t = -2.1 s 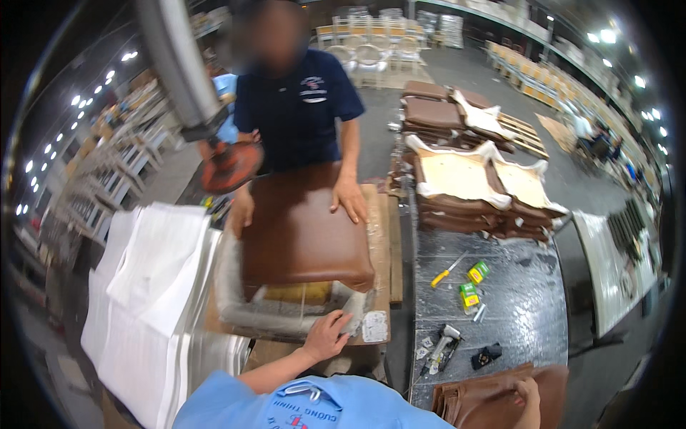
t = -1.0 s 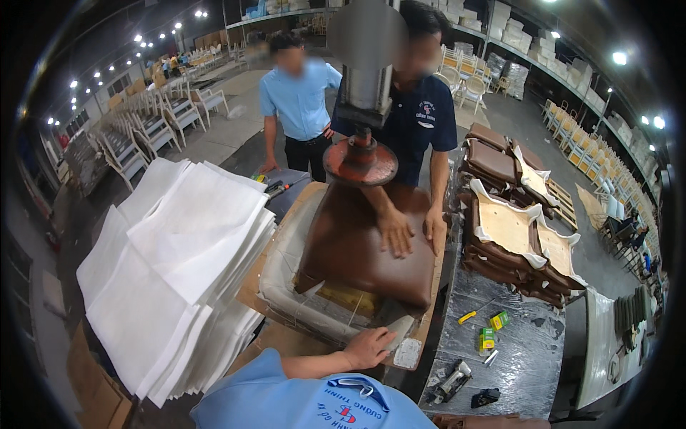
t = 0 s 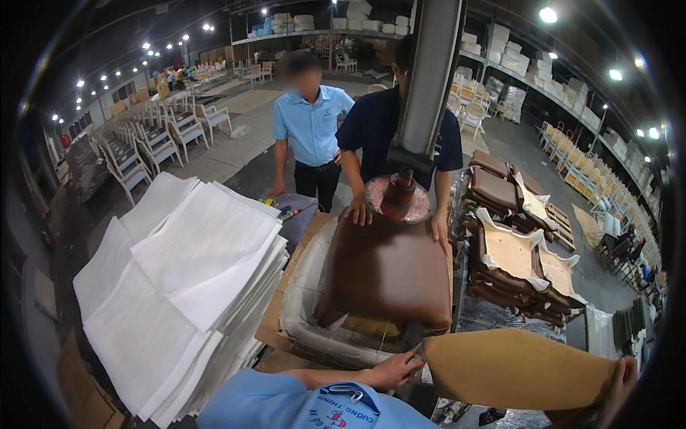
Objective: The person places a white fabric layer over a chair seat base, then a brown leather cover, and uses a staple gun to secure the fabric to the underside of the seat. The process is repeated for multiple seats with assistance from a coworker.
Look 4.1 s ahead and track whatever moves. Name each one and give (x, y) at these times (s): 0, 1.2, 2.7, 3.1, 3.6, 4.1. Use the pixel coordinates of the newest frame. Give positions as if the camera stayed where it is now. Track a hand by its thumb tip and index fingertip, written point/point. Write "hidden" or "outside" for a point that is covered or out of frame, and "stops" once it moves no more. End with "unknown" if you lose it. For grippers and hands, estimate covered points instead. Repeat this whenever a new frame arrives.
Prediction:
brown leather cover with tan backing: hidden outside (521, 370) (505, 376) (474, 400) (426, 385)
padded square seat mold with yellow center: (364, 322) (360, 322) (360, 290) (356, 292) (360, 293) (354, 289)
left hand: (408, 376)/(423, 359) (400, 378)/(412, 363) (360, 378)/(367, 353) (360, 379)/(367, 354) (346, 380)/(356, 356) (385, 342)/(400, 308)

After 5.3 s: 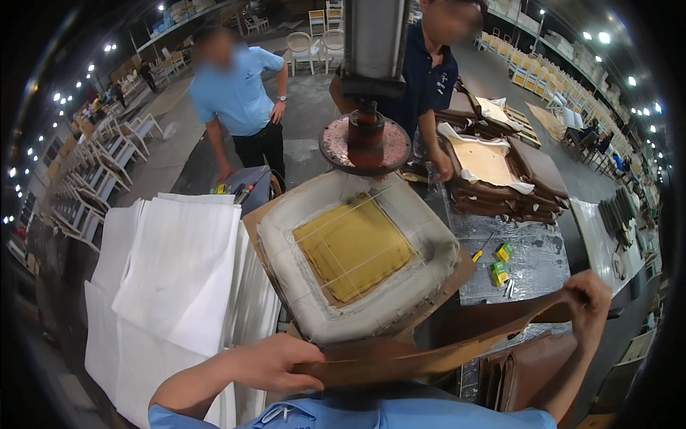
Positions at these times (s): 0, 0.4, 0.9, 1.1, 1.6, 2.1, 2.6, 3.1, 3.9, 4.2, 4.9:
brown leather cover with tan backing: (439, 352) (362, 263) (362, 254) (362, 254) (353, 245) (350, 246) (353, 246) (340, 252) (333, 236) stops
plywood seat base with white padding: (177, 268) (177, 268) (177, 268) (177, 268) (177, 268) (177, 268) (177, 268) (172, 266) (174, 255) (181, 261) (157, 241)
left hand: (326, 386)/(324, 374) (251, 225)/(249, 233) (247, 185)/(237, 182) (270, 268)/(257, 264) (256, 258)/(254, 265) (263, 278)/(265, 286) (253, 290)/(249, 291) (158, 285)/(165, 292) (183, 278)/(178, 271) (219, 297)/(210, 275) (174, 281)/(161, 254)
right hand: (566, 295)/(569, 286) (433, 176)/(433, 171) (425, 150)/(427, 138) (453, 227)/(457, 216) (444, 277)/(445, 280) (452, 271)/(451, 280) (455, 264)/(455, 265) (455, 274)/(466, 270) (400, 292)/(397, 291) (392, 304)/(389, 304) (393, 318)/(390, 318)

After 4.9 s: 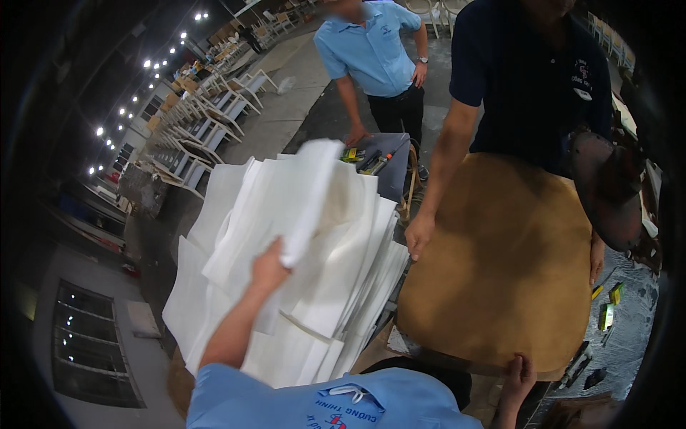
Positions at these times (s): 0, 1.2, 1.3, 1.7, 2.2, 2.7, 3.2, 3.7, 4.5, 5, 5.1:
plywood seat base with white padding: (273, 220) (188, 249) (185, 272) (232, 286) (155, 191) (337, 197) (432, 245) (466, 242) (518, 254) (514, 266) (515, 266)
left hand: (289, 266)/(276, 234) (92, 275)/(87, 240) (91, 282)/(88, 251) (154, 279)/(153, 257) (190, 271)/(199, 253) (264, 303)/(288, 281) (317, 290)/(343, 279) (340, 285)/(364, 278) (402, 275)/(416, 271) (423, 290)/(418, 275) (426, 291)/(418, 271)
right hand: (518, 358)/(515, 356) (305, 168)/(294, 176) (292, 195)/(281, 207) (323, 339)/(314, 297) unknown

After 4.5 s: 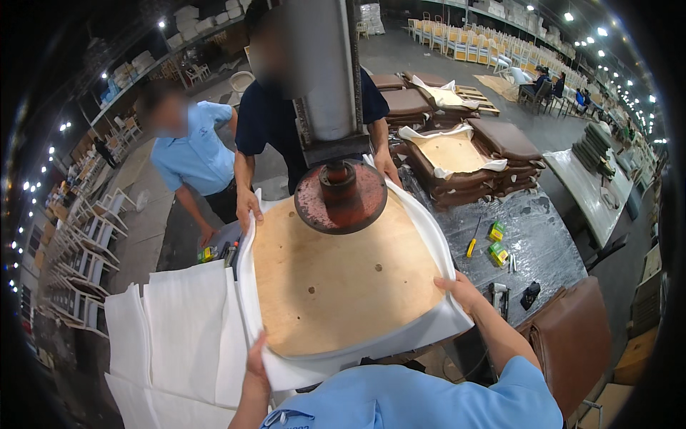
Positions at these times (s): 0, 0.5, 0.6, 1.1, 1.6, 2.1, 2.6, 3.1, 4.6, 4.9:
plywood seat base with white padding: (345, 270) (354, 280) (356, 279) (356, 277) (358, 277) (359, 282) (353, 282) (349, 279) (353, 280) (356, 282)
left hand: (266, 330)/(278, 324) (292, 335)/(286, 326) (295, 334)/(284, 323) (308, 333)/(283, 322) (314, 343)/(295, 330) (271, 327)/(270, 326) (279, 342)/(278, 342) (283, 324)/(282, 326) (269, 327)/(267, 332) (283, 360)/(288, 360)
right hand: (431, 281)/(430, 274) (433, 289)/(433, 288) (435, 290)/(435, 290) (440, 286)/(443, 288) (442, 289)/(447, 288) (430, 295)/(453, 276) (435, 297)/(453, 282) (437, 293)/(450, 269) (435, 281)/(436, 282) (452, 295)/(451, 297)

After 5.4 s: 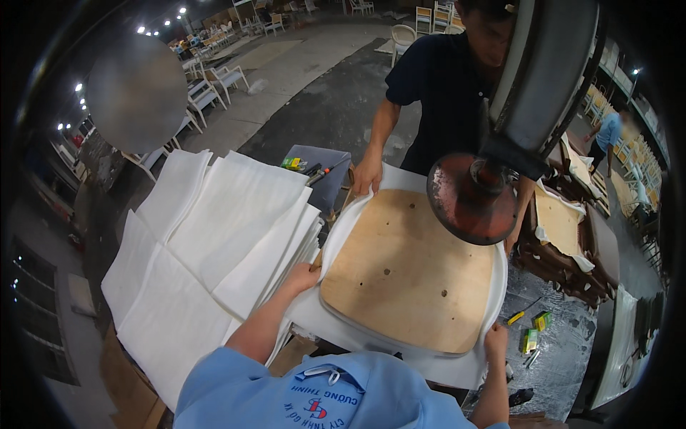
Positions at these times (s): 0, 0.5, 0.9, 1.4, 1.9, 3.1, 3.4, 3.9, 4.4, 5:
left hand: (324, 267)/(318, 273) (316, 265)/(315, 275) (315, 264)/(314, 269) (314, 261)/(316, 270) (306, 274)/(308, 278) (319, 255)/(321, 268) (357, 296)/(356, 295) (386, 319)/(389, 316) (357, 321)/(359, 315) (331, 319)/(336, 330)
right hand: (488, 322)/(486, 325) (488, 320)/(487, 320) (485, 321)/(484, 321) (485, 322)/(483, 326) (483, 333)/(480, 335) (483, 316)/(479, 328) (467, 304)/(469, 305) (433, 298)/(449, 292) (469, 325)/(461, 319) (387, 342)/(376, 342)

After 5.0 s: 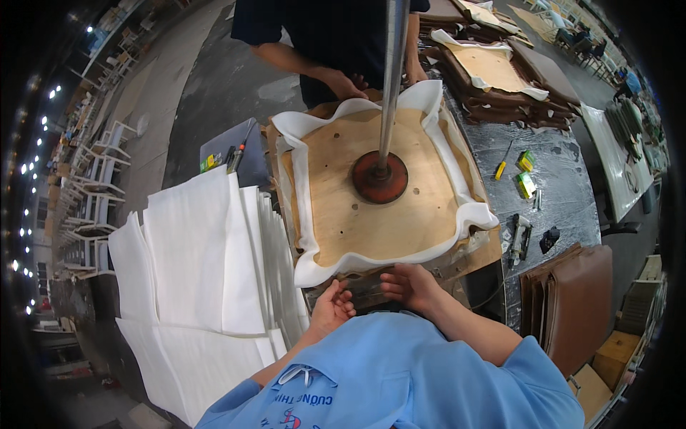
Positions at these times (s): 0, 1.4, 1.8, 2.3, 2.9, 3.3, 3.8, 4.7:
brown leather cover with tan backing: (359, 273) (377, 272) (384, 268) (373, 267) (372, 265) (372, 269) stops
left hand: (335, 276)/(347, 283) (351, 260)/(362, 282) (347, 258)/(359, 275) (385, 264)/(398, 275) (394, 258)/(402, 268) (402, 253)/(407, 262) (404, 249)/(414, 266) (405, 249)/(415, 270)
right hand: (401, 263)/(390, 269) (417, 262)/(408, 277) (436, 253)/(425, 266) (417, 248)/(412, 266) (413, 258)/(412, 276) (419, 243)/(414, 270) (414, 250)/(416, 268) (447, 242)/(433, 262)

